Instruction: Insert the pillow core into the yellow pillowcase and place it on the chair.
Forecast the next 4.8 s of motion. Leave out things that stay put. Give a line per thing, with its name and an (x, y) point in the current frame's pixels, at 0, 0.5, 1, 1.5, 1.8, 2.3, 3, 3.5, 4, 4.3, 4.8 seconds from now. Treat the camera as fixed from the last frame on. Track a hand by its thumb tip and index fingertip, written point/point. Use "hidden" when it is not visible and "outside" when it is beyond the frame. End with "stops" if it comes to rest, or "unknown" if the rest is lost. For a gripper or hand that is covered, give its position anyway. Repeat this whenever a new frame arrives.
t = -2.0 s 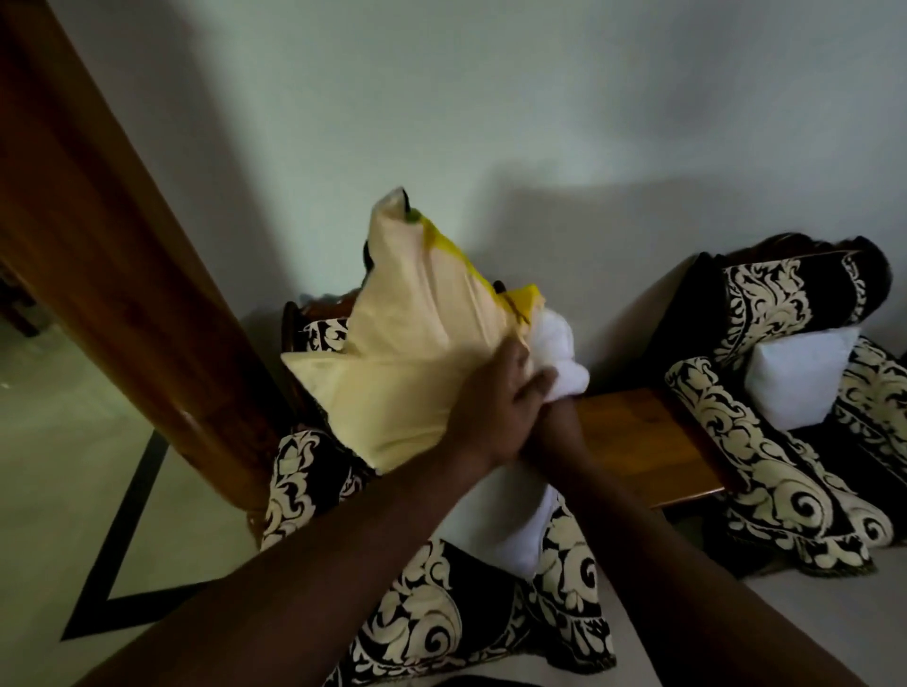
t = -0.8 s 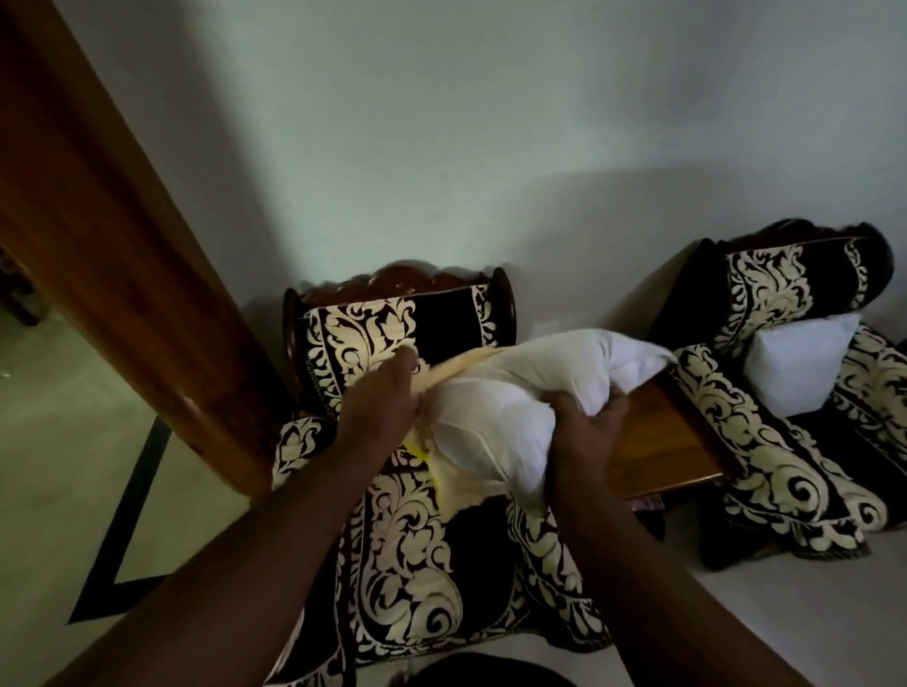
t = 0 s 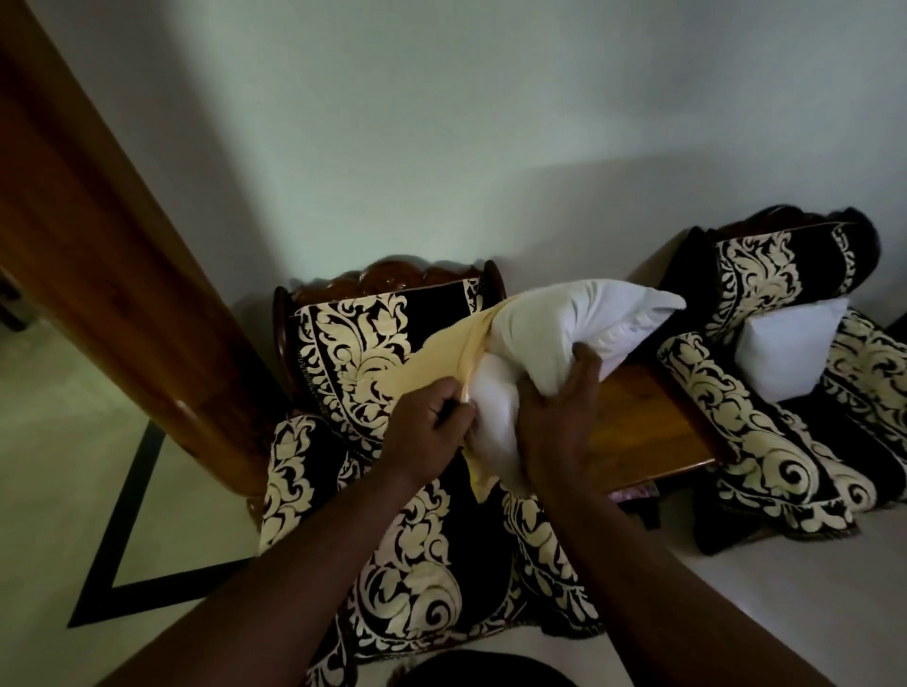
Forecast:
white pillow core: (536, 351) (505, 350) (529, 361) (546, 415) (513, 451) (498, 482) (492, 492) (498, 442) (484, 456) (500, 374) (522, 415)
yellow pillowcase with flower tree print: (439, 361) (429, 375) (450, 433) (452, 475) (418, 486) (426, 453) (409, 463) (411, 307) (416, 315) (479, 264) (503, 363)
left hand: (473, 402)/(459, 421) (416, 319)/(408, 336) (467, 327)/(459, 353) (479, 354)/(493, 366) (446, 379)/(422, 376) (474, 363)/(455, 376) (484, 358)/(488, 358) (444, 334)/(437, 321) (501, 338)/(498, 320) (432, 379)/(427, 377) (453, 410)/(441, 402)
right hand: (530, 376)/(571, 345) (500, 383)/(520, 345) (540, 413)/(560, 364) (566, 371)/(599, 349) (522, 419)/(527, 369) (490, 424)/(487, 398) (490, 404)/(497, 398) (487, 349)/(491, 326) (490, 371)/(489, 356) (545, 288)/(558, 274) (573, 387)/(612, 364)

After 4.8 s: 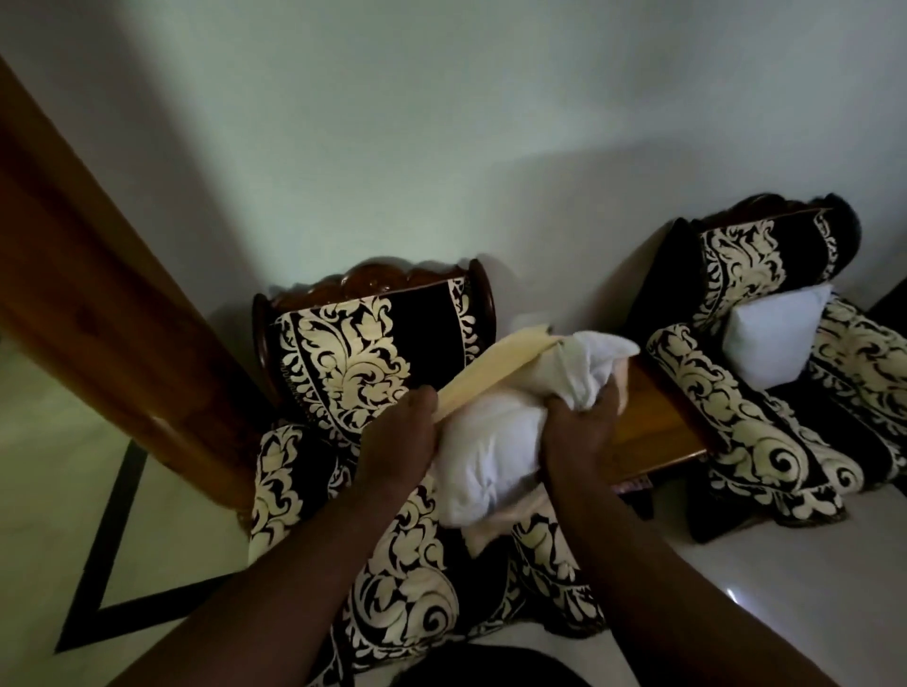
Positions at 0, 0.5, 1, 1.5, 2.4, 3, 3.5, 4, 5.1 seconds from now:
white pillow core: (510, 422) (597, 429) (562, 413) (547, 392) (628, 384) (623, 361) (546, 408) hidden hidden
yellow pillowcase with flower tree print: (489, 368) (569, 369) (526, 475) (512, 455) (572, 451) (572, 430) (548, 450) (568, 459) (604, 475)
left hand: (439, 419)/(426, 412) (530, 418)/(528, 435) (504, 412)/(506, 415) (493, 383)/(489, 398) (534, 455)/(544, 450) (546, 385)/(549, 427) (518, 410)/(506, 429) (565, 430)/(566, 440) (606, 453)/(599, 458)
right hand: (561, 392)/(600, 366) (654, 394)/(698, 408) (548, 462)/(583, 415) (524, 460)/(521, 437) (543, 414)/(545, 395) (534, 399)/(533, 382) (563, 417)/(582, 428) (601, 417)/(609, 425) (603, 445)/(616, 455)

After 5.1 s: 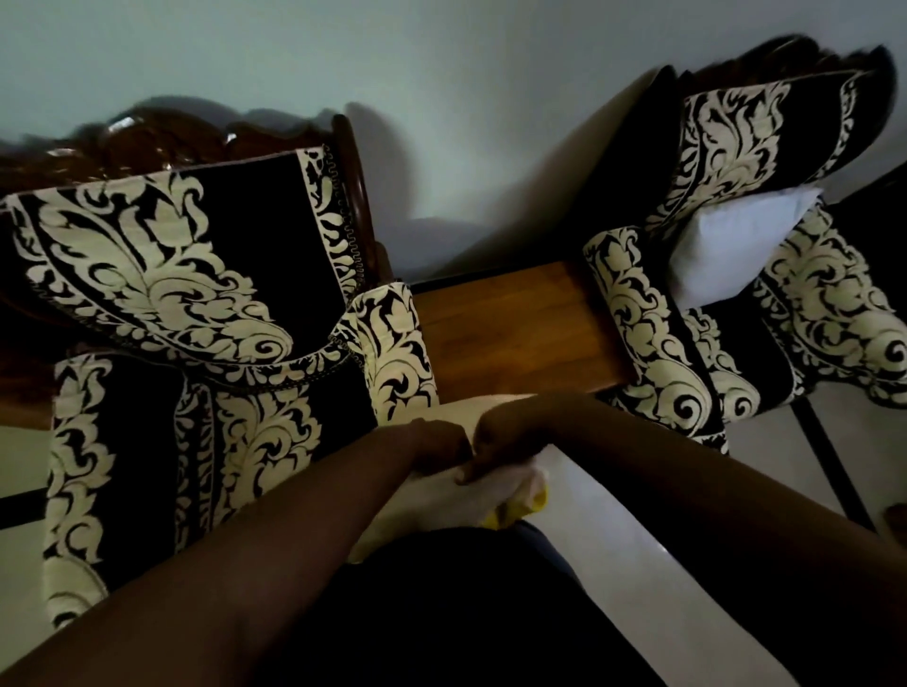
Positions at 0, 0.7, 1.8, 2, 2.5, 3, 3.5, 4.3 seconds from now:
yellow pillowcase with flower tree print: (453, 496) (472, 490) (411, 503) (413, 504) (394, 491) (424, 486) (427, 488) (433, 478)
left hand: (466, 460)/(463, 454) (468, 463)/(482, 449) (374, 461)/(349, 490) (393, 455)/(376, 462) (339, 449)/(321, 467) (366, 442)/(354, 457) (429, 448)/(418, 459) (396, 514)/(383, 445)
right hand: (451, 474)/(476, 467) (463, 460)/(477, 463) (409, 478)/(392, 474) (411, 470)/(411, 467) (429, 464)/(431, 446) (456, 432)/(477, 439) (434, 407)/(440, 414) (460, 440)/(465, 432)

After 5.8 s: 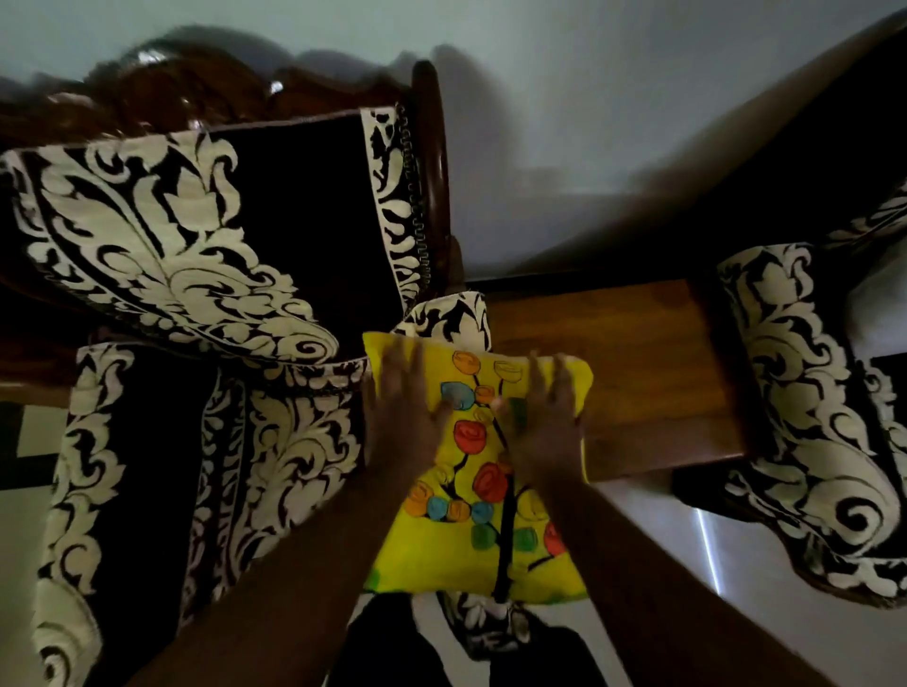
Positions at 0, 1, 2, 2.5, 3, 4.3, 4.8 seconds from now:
yellow pillowcase with flower tree print: (476, 467) (473, 455) (480, 498) (472, 483) (469, 453) (275, 399) (268, 374)
left hand: (453, 385)/(412, 341) (470, 391)/(451, 348) (483, 483)/(441, 414) (460, 510)/(419, 461) (497, 509)/(458, 450) (133, 357)/(140, 350) (154, 313)/(147, 309)
right hand: (505, 396)/(538, 357) (463, 396)/(499, 343) (469, 472)/(513, 406) (471, 548)/(492, 489) (486, 480)/(514, 429) (340, 317)/(368, 289) (346, 327)/(360, 307)

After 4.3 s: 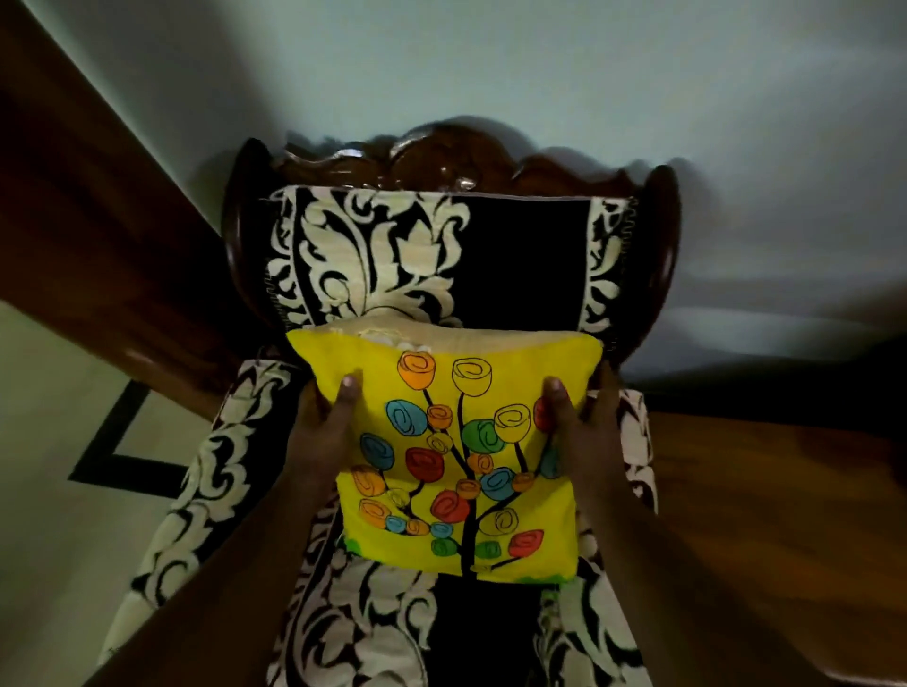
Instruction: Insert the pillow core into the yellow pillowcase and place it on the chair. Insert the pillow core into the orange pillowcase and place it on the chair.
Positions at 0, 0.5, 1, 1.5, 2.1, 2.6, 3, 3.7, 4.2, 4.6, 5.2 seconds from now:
yellow pillowcase with flower tree print: (453, 453) (443, 447) (452, 442) (449, 445) (450, 440) (435, 436) (456, 430) stops
left hand: (351, 373)/(341, 371) (343, 342)/(333, 337) (330, 341)/(319, 351) (342, 344)/(328, 338) (337, 348)/(327, 349) (272, 362)/(291, 354) unknown
right hand: (555, 381)/(577, 361) (511, 397)/(524, 381) (543, 366)/(545, 365) (529, 368)/(534, 358) (533, 373)/(532, 372) (502, 407)/(514, 405) unknown

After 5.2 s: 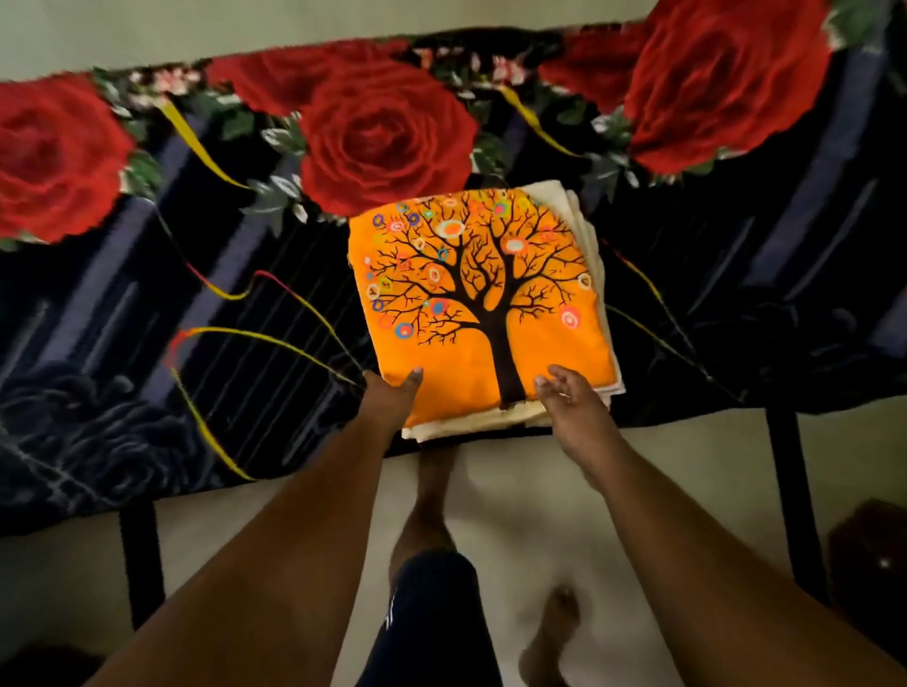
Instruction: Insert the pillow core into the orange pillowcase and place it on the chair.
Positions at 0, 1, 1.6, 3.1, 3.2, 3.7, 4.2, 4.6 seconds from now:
orange pillowcase with black tree print: (479, 305) outside outside outside outside outside outside outside
left hand: (418, 365)/(365, 372) outside unknown
right hand: (539, 378)/(549, 367) outside unknown

